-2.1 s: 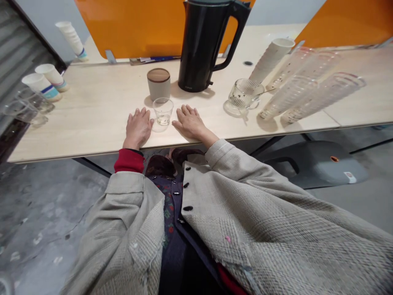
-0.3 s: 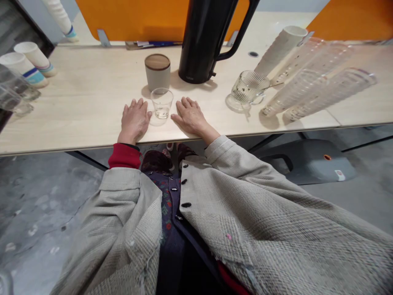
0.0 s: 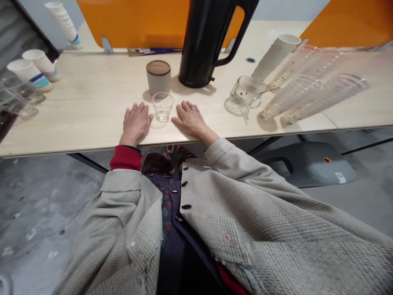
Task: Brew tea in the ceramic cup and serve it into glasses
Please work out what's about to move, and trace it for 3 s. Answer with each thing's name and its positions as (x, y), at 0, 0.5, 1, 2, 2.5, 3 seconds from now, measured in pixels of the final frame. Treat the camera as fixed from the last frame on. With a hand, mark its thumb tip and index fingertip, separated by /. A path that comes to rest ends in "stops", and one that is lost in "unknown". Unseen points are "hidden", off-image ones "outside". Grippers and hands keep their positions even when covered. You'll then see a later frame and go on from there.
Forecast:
left hand: (153, 114)/(151, 106) (151, 115)/(152, 107) (142, 110)/(146, 106) (143, 105)/(146, 100) (167, 94)/(161, 89) unknown

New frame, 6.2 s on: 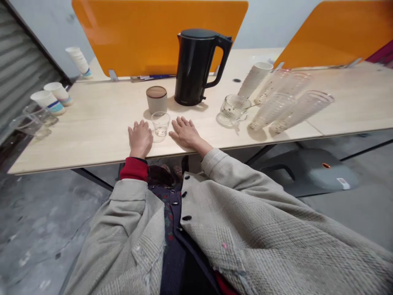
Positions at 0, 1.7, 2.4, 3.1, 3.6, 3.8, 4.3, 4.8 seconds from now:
small gold spoon: (241, 108) (194, 95) (165, 115) (164, 116) (235, 78) (244, 90) (243, 95) (240, 90)
right hand: (170, 132)/(172, 122) (217, 86)/(211, 96) (170, 110)/(169, 116) (171, 109)/(168, 115) (260, 78)/(248, 86) (259, 90)/(252, 93) (246, 100)/(248, 101) (243, 109)/(245, 106)

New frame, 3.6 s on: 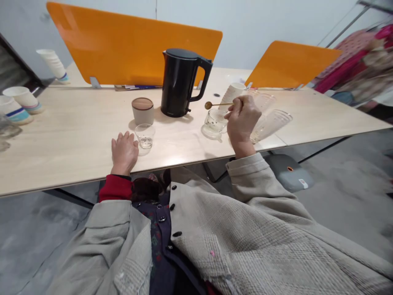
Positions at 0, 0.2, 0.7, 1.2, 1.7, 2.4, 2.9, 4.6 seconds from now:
small gold spoon: (220, 104) (227, 112) (226, 116) (217, 118) stops
ribbed glass mug: (216, 121) (216, 121) (216, 121) (216, 122) (214, 119) (209, 117) stops
right hand: (238, 99)/(228, 104) (237, 108)/(231, 110) (227, 116)/(228, 116) (224, 123)/(226, 120) (216, 121)/(214, 123) (219, 122)/(221, 118) (234, 135)/(247, 131) (212, 124)/(210, 128)

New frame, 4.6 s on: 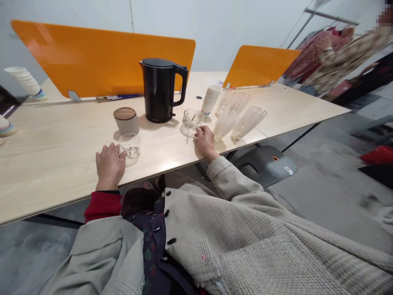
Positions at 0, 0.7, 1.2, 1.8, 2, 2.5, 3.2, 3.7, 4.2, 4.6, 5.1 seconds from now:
right hand: (196, 127)/(195, 130) (197, 131)/(199, 134) (200, 132)/(201, 135) (198, 150)/(197, 147) (191, 152)/(191, 150) (170, 151)/(169, 147) (144, 151)/(143, 139) stops

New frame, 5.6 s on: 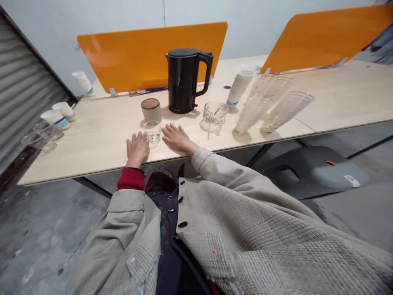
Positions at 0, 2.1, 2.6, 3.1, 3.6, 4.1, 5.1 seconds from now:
clear plastic cup with tea leaves: (153, 132) hidden (155, 133) (150, 134) (57, 152) (46, 155) (29, 160)

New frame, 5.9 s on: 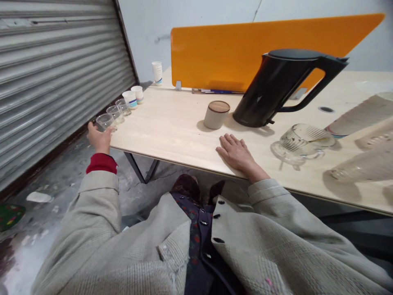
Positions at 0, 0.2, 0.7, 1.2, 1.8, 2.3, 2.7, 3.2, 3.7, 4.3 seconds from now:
empty clear plastic cup: hidden hidden hidden outside outside outside outside (269, 121) (210, 135) (209, 136)
left hand: (110, 129)/(93, 123) (100, 137)/(88, 130) (182, 138)/(181, 136) (198, 136)/(195, 125) (202, 140)/(200, 131) (201, 141)/(200, 136) (201, 141)/(199, 136) (193, 134)/(193, 128) (193, 136)/(194, 130) (195, 138)/(198, 132)
right hand: (218, 147)/(220, 138) (217, 147)/(219, 139) (217, 147)/(219, 138) (216, 145)/(217, 136) outside outside outside (289, 123)/(273, 128) (214, 134)/(209, 137) (227, 106)/(233, 97)

